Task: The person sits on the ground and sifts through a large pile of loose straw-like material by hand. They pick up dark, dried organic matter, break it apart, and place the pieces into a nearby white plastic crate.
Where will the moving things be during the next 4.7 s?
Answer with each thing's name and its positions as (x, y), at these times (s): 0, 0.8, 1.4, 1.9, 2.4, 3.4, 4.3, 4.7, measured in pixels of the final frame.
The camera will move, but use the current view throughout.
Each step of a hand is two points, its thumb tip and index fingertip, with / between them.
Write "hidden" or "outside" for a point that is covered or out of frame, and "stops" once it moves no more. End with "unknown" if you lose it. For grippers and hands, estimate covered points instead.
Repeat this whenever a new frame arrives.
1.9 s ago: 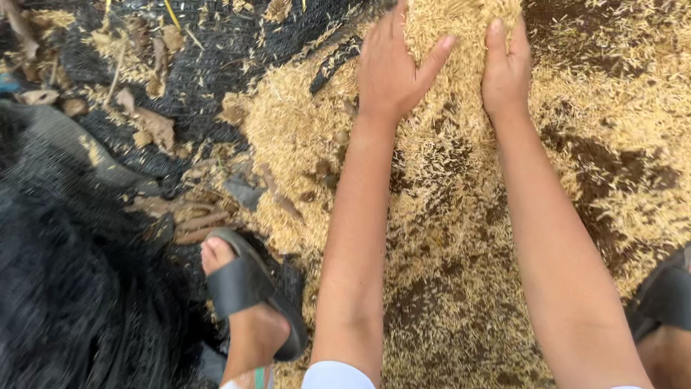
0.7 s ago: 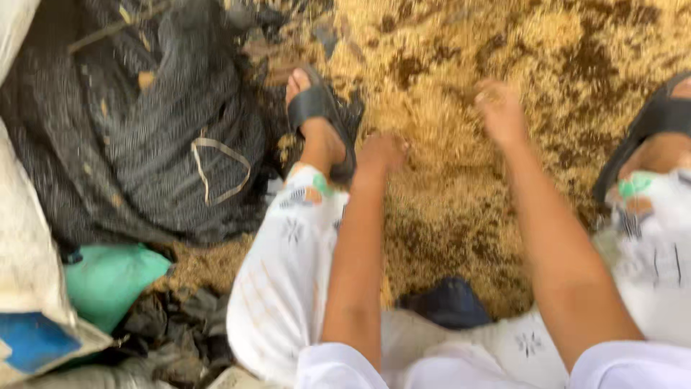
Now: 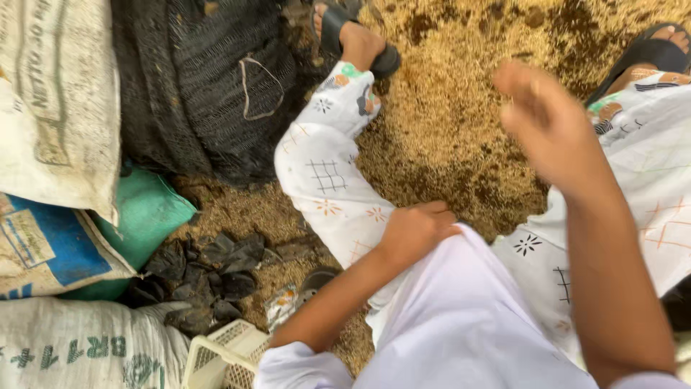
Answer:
pile of rice husks mixed with soil: (459, 92) (459, 92) (459, 92) (462, 62) (446, 78) (471, 36) (489, 47) (475, 26)
left hand: (459, 236)/(445, 231) (394, 276)/(388, 271) (463, 169)/(449, 161) (433, 104)/(403, 83) (389, 78)/(389, 80) (419, 68)/(402, 53) (414, 70)/(399, 59) (413, 65)/(398, 55)
right hand: (509, 114)/(507, 74) (524, 302)/(519, 289) (448, 159)/(445, 147) (486, 120)/(498, 109) (498, 67)/(494, 67) (541, 18)/(556, 11) outside outside

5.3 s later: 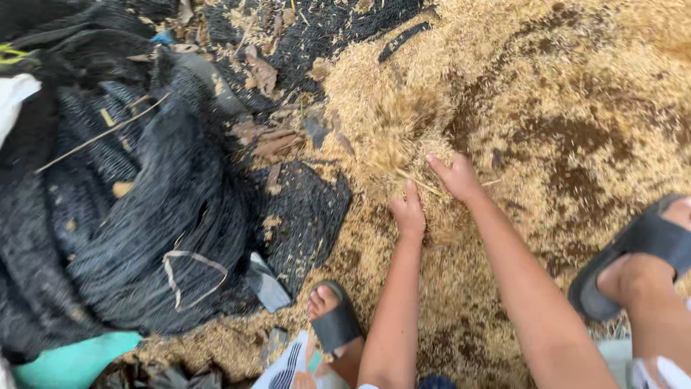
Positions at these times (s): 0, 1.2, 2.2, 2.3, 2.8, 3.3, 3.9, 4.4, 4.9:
pile of rice husks mixed with soil: (443, 157) (480, 196) (453, 161) (453, 161) (458, 144) (452, 117) (461, 92) (435, 100) (432, 156)
left hand: (408, 181)/(398, 178) (391, 227)/(386, 214) (381, 133)/(385, 124) (321, 106)/(308, 97) (372, 147)/(347, 131) (368, 146)/(345, 131) (370, 140)/(348, 127) (371, 141)/(348, 126) (381, 171)/(372, 155)
right hand: (427, 152)/(443, 146) (613, 163)/(611, 158) (492, 130)/(495, 115) (490, 112)/(498, 91) (450, 81)/(453, 70) (549, 27)/(567, 26) outside (415, 78)/(425, 62) (412, 82)/(416, 57)

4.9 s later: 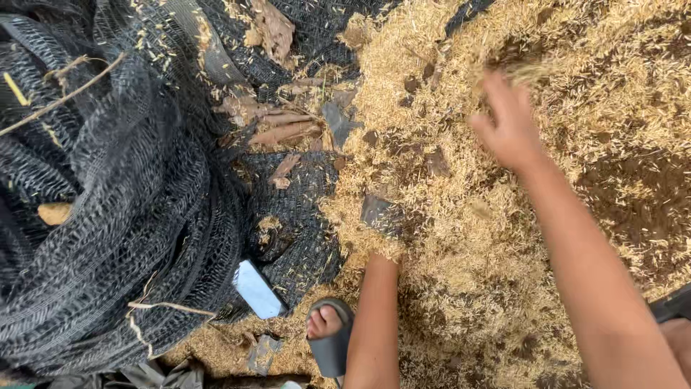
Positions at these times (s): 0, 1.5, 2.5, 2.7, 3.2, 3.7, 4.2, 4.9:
pile of rice husks mixed with soil: (475, 194) (492, 247) (475, 263) (465, 250) (468, 230) (464, 229) (472, 251) (464, 255)
dark gray plastic scrap: (380, 214) (433, 215) stops
left hand: (407, 194)/(397, 170) (433, 283)/(420, 260) (409, 308)/(376, 290) (429, 311)/(413, 291) (384, 221)/(373, 194) (431, 217)/(422, 203) (412, 260)/(400, 232) (407, 289)/(387, 263)
right hand: (478, 110)/(486, 75) (504, 287)/(513, 271) (511, 316)/(540, 305) (480, 308)/(481, 291) (529, 262)/(564, 247) (520, 230)/(503, 223) (539, 273)/(522, 254) (515, 299)/(515, 280)

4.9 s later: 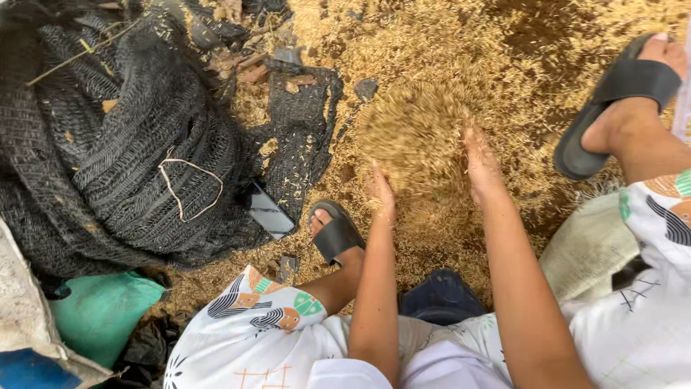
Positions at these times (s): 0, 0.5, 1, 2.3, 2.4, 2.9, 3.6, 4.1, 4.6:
pile of rice husks mixed with soil: (426, 135) (450, 119) (438, 128) (430, 125) (428, 131) (428, 96) (422, 130) (442, 151) (418, 128)
dark gray plastic scrap: (366, 89) (366, 89) (366, 89) (366, 89) (366, 89) (366, 89) (366, 89) (414, 150) (346, 97)
left hand: (383, 172)/(368, 165) (400, 216)/(378, 230) (392, 185)/(383, 191) (384, 125)/(362, 115) (381, 122)/(370, 109) (406, 61)/(392, 45) (303, 141)/(277, 134) (391, 146)/(390, 149) (373, 192)/(363, 206)
right hand: (469, 143)/(474, 138) (546, 72)/(608, 40) (461, 131)/(457, 124) (454, 119)/(467, 102) (441, 126)/(442, 115) (436, 59)/(443, 47) (505, 142)/(523, 125) (472, 155)/(482, 153) (483, 181)/(504, 165)

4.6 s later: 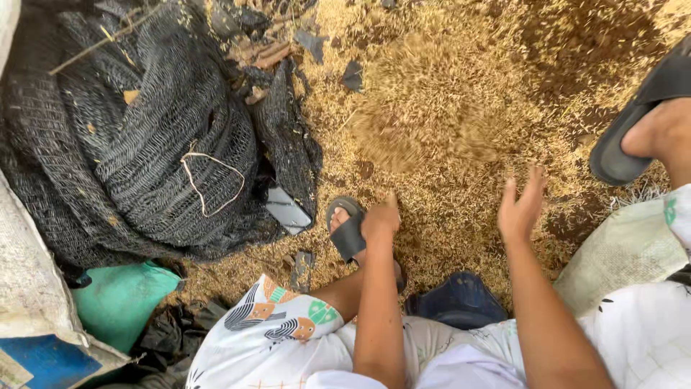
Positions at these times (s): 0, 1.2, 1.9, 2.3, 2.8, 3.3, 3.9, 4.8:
pile of rice husks mixed with soil: (437, 113) (447, 122) (453, 141) (449, 127) (454, 117) (454, 88) (446, 84) (453, 103)
left hand: (388, 180)/(376, 194) (388, 108)/(387, 102) (376, 152)/(357, 144) (424, 157)/(400, 156) (430, 194)/(431, 211) (390, 118)/(374, 113) (404, 37)/(409, 45) (391, 121)/(366, 107)
right hand: (505, 172)/(529, 156) (493, 111)/(479, 122) (517, 122)/(524, 116) (491, 147)/(486, 150) (476, 189)/(485, 209) (504, 115)/(507, 109) (465, 30)/(458, 23) (500, 124)/(518, 103)

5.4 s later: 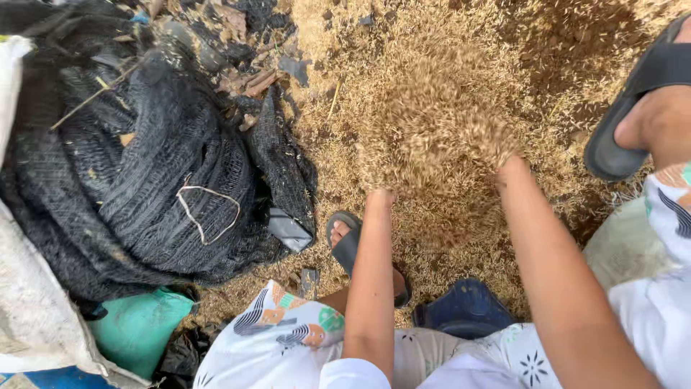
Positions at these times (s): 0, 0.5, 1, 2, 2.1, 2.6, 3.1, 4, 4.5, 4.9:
small black plastic planting bag: hidden hidden hidden hidden hidden outside (455, 240) (407, 201) (414, 203) (398, 203)
left hand: (369, 151)/(378, 148) (412, 193)/(397, 173) (379, 180)/(367, 163) (375, 183)/(360, 168) (373, 185)/(360, 172) (388, 164)/(389, 149) (432, 266)/(427, 241) (396, 200)/(394, 198) (400, 199)/(396, 197) (392, 205)/(395, 207)
right hand: (466, 131)/(473, 123) (383, 138)/(382, 117) outside outside (690, 219)/outside outside (458, 235)/(452, 231) (467, 187)/(463, 161) (527, 174)/(516, 162) (429, 200)/(421, 192)

